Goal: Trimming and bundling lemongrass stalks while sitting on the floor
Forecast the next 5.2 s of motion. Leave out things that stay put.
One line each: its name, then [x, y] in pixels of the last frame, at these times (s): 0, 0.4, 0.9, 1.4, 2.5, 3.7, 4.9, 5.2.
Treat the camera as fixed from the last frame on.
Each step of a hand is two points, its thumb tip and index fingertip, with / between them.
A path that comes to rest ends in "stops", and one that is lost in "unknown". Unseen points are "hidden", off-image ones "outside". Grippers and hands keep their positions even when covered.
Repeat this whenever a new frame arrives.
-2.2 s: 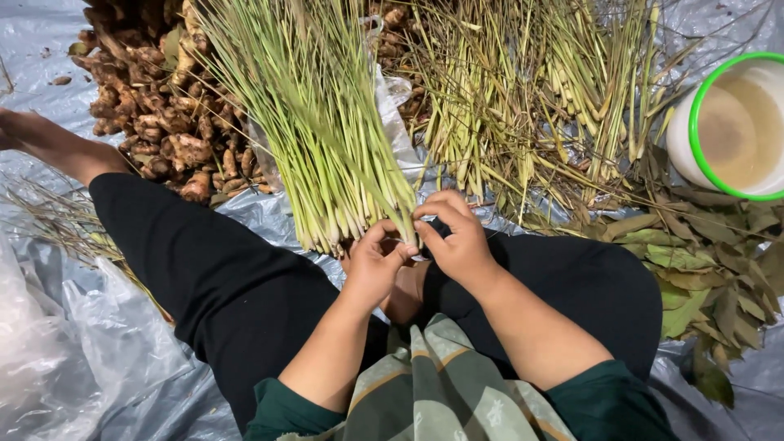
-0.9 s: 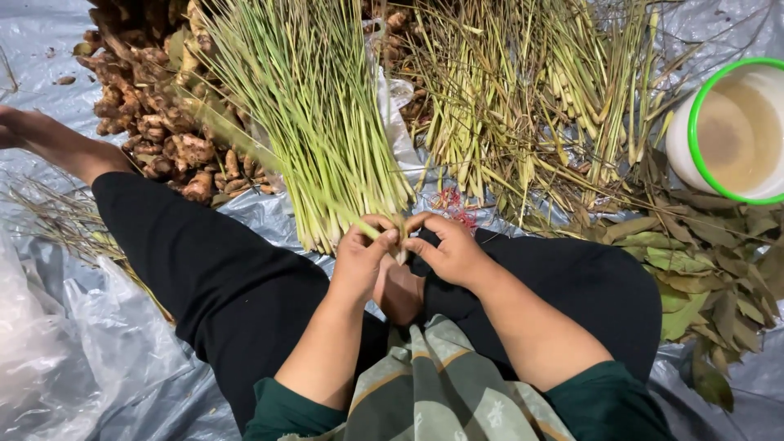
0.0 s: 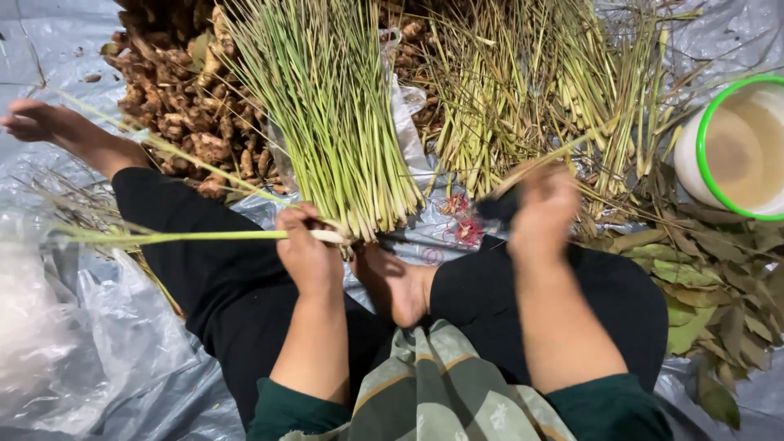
pair of lemongrass stalks: [214, 235] [237, 190] [341, 165] [298, 175] [421, 149] [404, 280] [419, 255] [430, 250]
black cloth: [497, 208] [482, 179] [412, 264] [448, 204] [426, 228] [686, 174] [525, 241] hidden
left hand: [279, 211]/[300, 219] [346, 206]/[293, 184] [410, 225]/[409, 237] [403, 239]/[373, 201] [420, 266]/[415, 250] [410, 356]/[407, 341] [404, 345]/[404, 333] [403, 343]/[404, 330]
right hand: [532, 167]/[542, 170] [489, 182]/[495, 165] [405, 238]/[401, 239] [482, 189]/[459, 183] [436, 226]/[424, 217] [708, 178]/[704, 165] [502, 232]/[509, 229] [482, 242]/[474, 234]

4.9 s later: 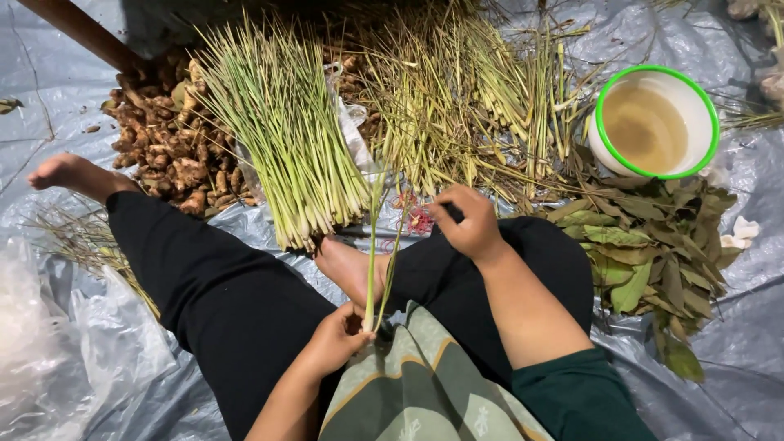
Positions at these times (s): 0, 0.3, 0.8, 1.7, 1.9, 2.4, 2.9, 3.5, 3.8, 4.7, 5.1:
pair of lemongrass stalks: [375, 251] [384, 246] [360, 250] [338, 249] [361, 246] [332, 191] [367, 191] [395, 216] [332, 196] stops
black cloth: [451, 214] hidden hidden hidden [444, 196] [421, 210] [382, 260] [519, 147] [464, 170] [387, 229] [383, 244]
left hand: [370, 338]/[368, 326] [369, 335]/[368, 323] [369, 335]/[363, 323] [365, 331]/[355, 315] [370, 334]/[365, 316] [368, 265]/[357, 247] [385, 281]/[374, 262] [385, 296]/[374, 279] [355, 273]/[349, 263] [352, 272]/[350, 265] [348, 273]/[345, 264]
right hand: [430, 209]/[435, 206] [415, 221]/[405, 214] [412, 226]/[402, 222] [378, 251]/[381, 249] [430, 179]/[428, 190] [438, 181]/[423, 182] [387, 238]/[382, 232] [549, 146]/[535, 143] [501, 164]/[470, 151] [409, 210]/[389, 199] [391, 219]/[375, 214]

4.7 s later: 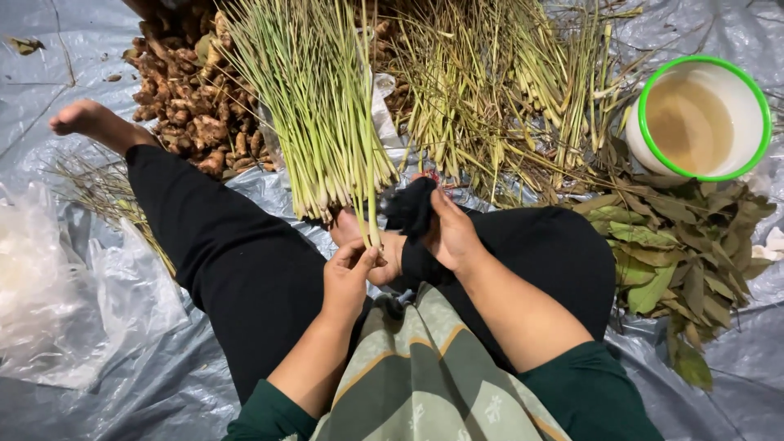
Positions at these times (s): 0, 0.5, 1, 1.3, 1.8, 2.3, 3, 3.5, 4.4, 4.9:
pair of lemongrass stalks: [365, 165] [360, 166] [375, 168] [410, 184] [435, 192] [458, 212] [376, 162] [370, 164] [250, 247] [255, 251]
black cloth: [413, 208] [408, 223] [381, 238] [405, 221] [430, 216] [481, 181] [519, 151] [394, 226] [374, 251] [369, 247]
left hand: [373, 249]/[372, 241] [369, 249]/[367, 240] [387, 253]/[385, 253] [404, 268]/[401, 261] [411, 280]/[411, 275] [409, 292]/[414, 287] [383, 252]/[386, 243] [363, 235]/[364, 234] [277, 231]/[308, 250] [290, 226]/[307, 246]
right hand: [438, 191]/[418, 178] [419, 198]/[403, 192] [379, 238]/[382, 244] [415, 213]/[406, 214] [447, 193]/[437, 198] [505, 154]/[486, 162] [558, 142]/[523, 137] [396, 219]/[394, 213] [379, 228]/[378, 245] [359, 248]/[367, 247]

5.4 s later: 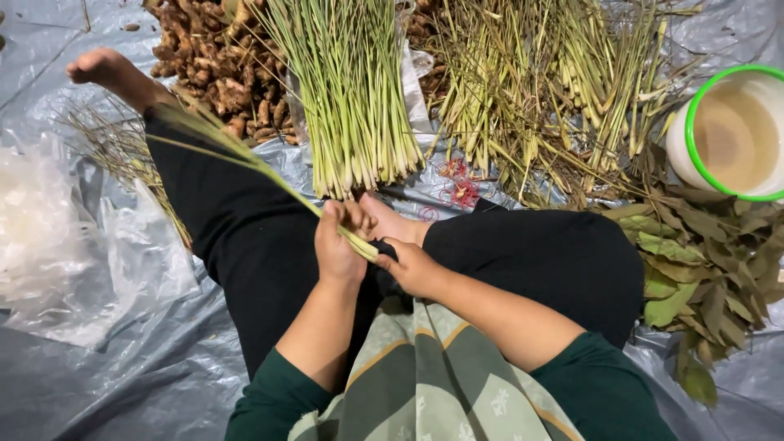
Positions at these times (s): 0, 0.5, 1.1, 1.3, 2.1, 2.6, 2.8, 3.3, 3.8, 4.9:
pair of lemongrass stalks: [282, 184] [268, 212] [269, 207] [266, 206] [267, 189] [304, 177] [282, 184] [312, 101] hidden hidden
black cloth: [385, 254] [390, 245] [392, 239] [402, 239] [458, 191] [373, 258] [377, 261] [383, 275] [385, 275] hidden
left hand: [323, 207]/[336, 223] [306, 208]/[323, 231] [306, 207]/[322, 231] [304, 207]/[320, 230] [311, 214]/[331, 224] [314, 215]/[333, 213] [298, 204]/[314, 205] [327, 131]/[309, 112] [356, 162]/[334, 129] [431, 252]/[438, 241]
right hand: [375, 256]/[380, 255] [400, 224]/[392, 233] [395, 233]/[389, 225] [385, 243]/[378, 223] [479, 168]/[475, 164] [367, 255]/[368, 251] [365, 261]/[375, 264] [378, 283]/[382, 275] [389, 284]/[387, 278] [605, 133]/[624, 120]

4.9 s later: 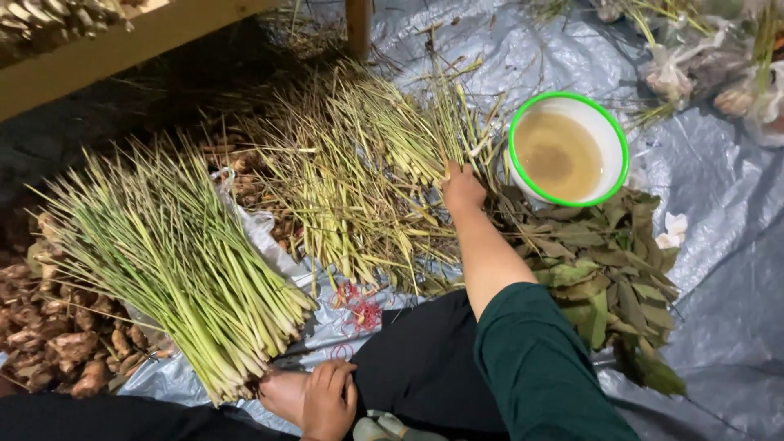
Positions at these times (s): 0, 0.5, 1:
right hand: [445, 182]/[453, 165] [459, 161]/[456, 161] [457, 173]/[461, 164]

